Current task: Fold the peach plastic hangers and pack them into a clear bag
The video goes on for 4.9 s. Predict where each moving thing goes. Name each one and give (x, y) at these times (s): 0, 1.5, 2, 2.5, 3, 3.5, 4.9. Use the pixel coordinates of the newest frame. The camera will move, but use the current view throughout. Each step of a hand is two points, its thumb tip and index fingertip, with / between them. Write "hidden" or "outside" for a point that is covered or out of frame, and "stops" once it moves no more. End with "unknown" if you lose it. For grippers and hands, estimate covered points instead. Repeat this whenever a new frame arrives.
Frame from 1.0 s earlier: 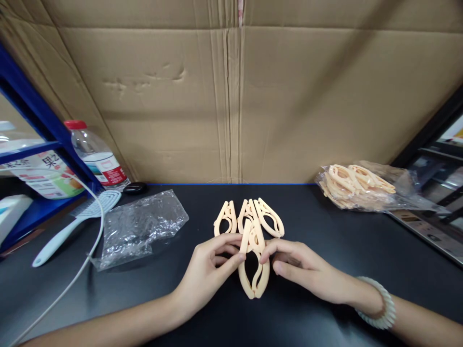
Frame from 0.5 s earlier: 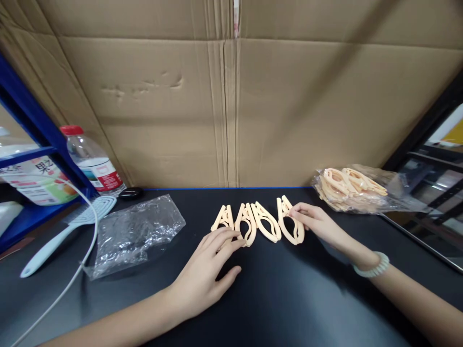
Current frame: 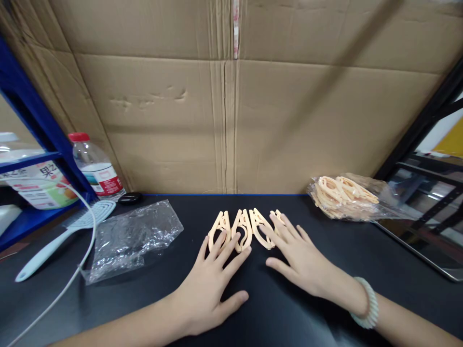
peach folding hanger: (281, 226) (278, 206) stops
peach folding hanger: (261, 229) (261, 205) stops
peach folding hanger: (241, 229) (244, 205) stops
peach folding hanger: (219, 230) (226, 205) stops
clear plastic bag: (134, 239) (127, 247) (124, 261) (132, 254) (215, 233) (234, 254) (248, 253)
left hand: (243, 292)/(250, 249) (145, 251)/(145, 236) (148, 253)/(156, 254) (164, 249)/(161, 249) (220, 256)/(229, 250) (245, 280)/(251, 276) (227, 267)/(236, 267)
right hand: (269, 261)/(263, 226) (264, 239)/(258, 236) (264, 239)/(260, 240) (267, 234)/(262, 235) (271, 264)/(262, 234) (254, 289)/(254, 266) (283, 262)/(286, 266)

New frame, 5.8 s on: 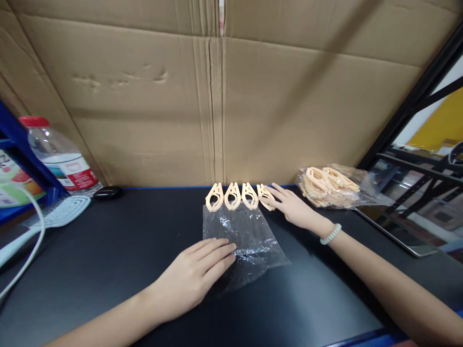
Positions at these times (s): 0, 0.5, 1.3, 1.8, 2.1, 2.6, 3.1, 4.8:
peach folding hanger: (266, 198) (280, 213) (326, 273) (268, 275) (259, 262) (257, 242) (255, 234) (252, 239)
peach folding hanger: (250, 197) (250, 197) (250, 197) (250, 197) (250, 197) (250, 197) (250, 197) (271, 297)
clear plastic bag: (242, 243) (244, 245) (241, 260) (242, 259) (242, 260) (239, 262) stops
left hand: (218, 265)/(237, 259) (221, 269)/(239, 261) (218, 294)/(246, 283) (220, 294)/(252, 273) (221, 293)/(254, 273) (221, 294)/(255, 275) (222, 296)/(256, 278) (219, 289)/(249, 270)
right hand: (288, 205)/(260, 197) (282, 222)/(269, 211) (357, 295)/(346, 287) (276, 314)/(257, 283) (280, 300)/(263, 278) (267, 265)/(264, 278) (268, 259)/(261, 255) outside

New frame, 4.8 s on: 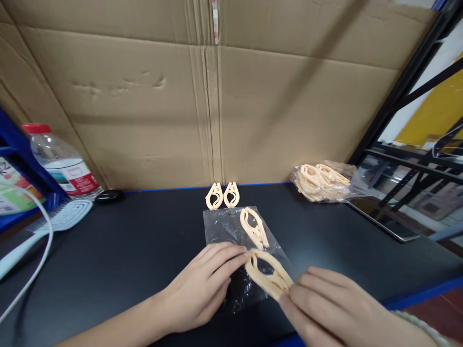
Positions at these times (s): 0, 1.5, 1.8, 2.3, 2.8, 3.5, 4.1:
peach folding hanger: (271, 277) (253, 229) stops
peach folding hanger: (231, 195) (236, 197) (253, 200) (307, 242) (238, 245) (221, 236) (221, 235)
left hand: (224, 277)/(250, 257) (224, 284)/(250, 272) (223, 283)/(247, 276) (221, 277)/(244, 268) (222, 271)/(242, 261) (222, 272)/(240, 259) (220, 277)/(230, 282)
right hand: (305, 312)/(285, 317) (243, 193)/(233, 192) (263, 200)/(256, 198) (331, 250)/(326, 242) (251, 279)/(242, 268) (238, 280)/(231, 271) (228, 194)/(207, 192)

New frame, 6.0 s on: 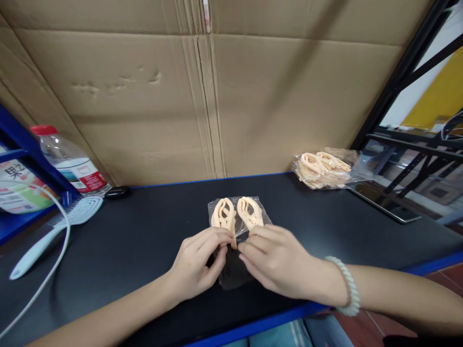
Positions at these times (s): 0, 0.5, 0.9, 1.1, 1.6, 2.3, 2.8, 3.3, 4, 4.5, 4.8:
peach folding hanger: (250, 215) (250, 215) (251, 222) (250, 217) (249, 212) (261, 205) (278, 195) (292, 187) hidden hidden hidden
peach folding hanger: (251, 212) (251, 212) (252, 219) (251, 214) (250, 210) (262, 203) (263, 210) (294, 185) stops
peach folding hanger: (222, 219) (222, 219) (222, 226) (222, 221) (225, 219) (258, 224) (267, 204) (275, 187) hidden hidden hidden
peach folding hanger: (226, 218) (226, 228) (227, 233) (228, 226) (232, 227) (262, 227) (263, 232) (281, 187) (283, 187) (283, 187) (278, 189)
clear plastic bag: (239, 238) (242, 243) (244, 235) (244, 228) (244, 228) (267, 220) (269, 226) (285, 188) (288, 185) (288, 185) (282, 186)
left hand: (224, 249)/(234, 245) (205, 279)/(222, 253) (219, 247)/(217, 250) (221, 242)/(218, 240) (226, 251)/(234, 249) (261, 216)/(268, 211) (244, 228)/(248, 221) (284, 202)/(281, 193) (275, 227)/(280, 209) (235, 239)/(240, 223) (236, 241)/(241, 230)
right hand: (243, 255)/(244, 255) (288, 266)/(280, 246) (276, 232)/(281, 235) (274, 229)/(276, 224) (274, 219)/(270, 223) (266, 186)/(265, 179) (264, 246)/(276, 226) (306, 187)/(307, 187) (349, 142)/(348, 142) (315, 158)/(317, 152) (278, 182)/(274, 182)

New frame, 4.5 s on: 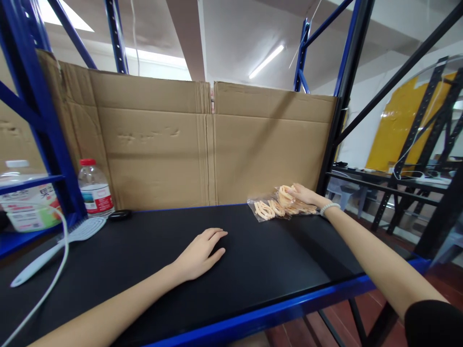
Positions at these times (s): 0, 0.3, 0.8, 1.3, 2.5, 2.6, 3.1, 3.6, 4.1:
right hand: (286, 187)/(288, 184) (258, 205)/(256, 205) (250, 228)/(246, 229) stops

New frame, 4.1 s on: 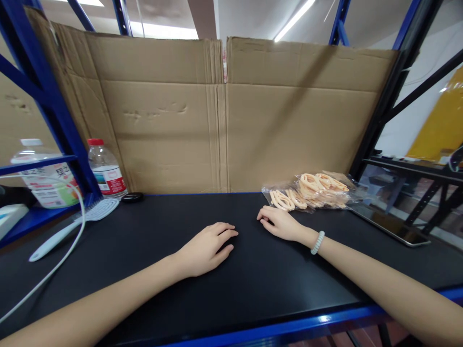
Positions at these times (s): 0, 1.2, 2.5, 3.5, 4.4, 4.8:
peach folding hanger: (296, 199) hidden (240, 222) (228, 229) (237, 226) (238, 226)
peach folding hanger: (281, 200) (273, 200) (239, 244) (229, 247) stops
clear plastic bag: (285, 199) (275, 198) (244, 236) (237, 240) (241, 239) (243, 238)
left hand: (232, 246)/(240, 238) (286, 221)/(284, 209) (227, 238)/(232, 214) (222, 233)/(227, 218) stops
right hand: (265, 221)/(260, 223) (289, 203)/(276, 188) (265, 233)/(253, 224) (232, 245)/(217, 232) (244, 239)/(232, 223) (244, 239)/(230, 222)

